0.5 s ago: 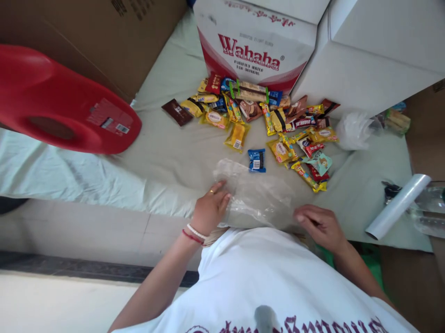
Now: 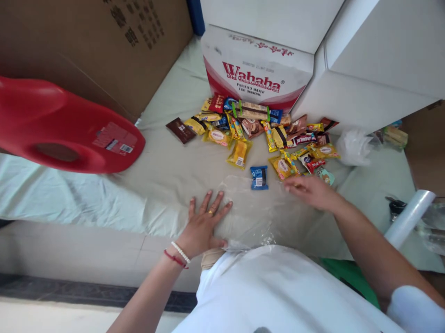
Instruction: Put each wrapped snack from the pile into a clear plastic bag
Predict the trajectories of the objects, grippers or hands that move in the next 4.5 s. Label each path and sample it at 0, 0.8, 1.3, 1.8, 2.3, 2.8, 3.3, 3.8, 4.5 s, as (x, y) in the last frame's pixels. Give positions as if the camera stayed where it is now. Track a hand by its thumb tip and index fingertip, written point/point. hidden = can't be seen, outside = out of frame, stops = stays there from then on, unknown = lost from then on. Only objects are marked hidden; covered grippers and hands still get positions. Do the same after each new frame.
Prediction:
clear plastic bag: (260, 209) (260, 209) (260, 209) (260, 209) (260, 209) (253, 201) (247, 205) (258, 205) (246, 202)
snack bar in green-ended wrapper: (251, 111) (258, 168) (255, 207) (253, 214) (256, 212) (256, 212) (252, 209) (254, 207) (245, 204)
left hand: (226, 241)/(231, 204) (224, 244)/(230, 203) (226, 245)/(225, 205) (223, 242)/(219, 203) (215, 242)/(224, 239) (221, 201)/(210, 189) (223, 200)/(218, 192) (237, 209)/(241, 206) (254, 223)/(258, 207)
right hand: (283, 185)/(278, 182) (261, 182)/(268, 168) (260, 217)/(260, 200) (257, 224)/(254, 209) (284, 242)/(282, 242) (268, 191)/(266, 184) (252, 202)/(247, 200) (250, 225)/(240, 223) (258, 205)/(253, 204)

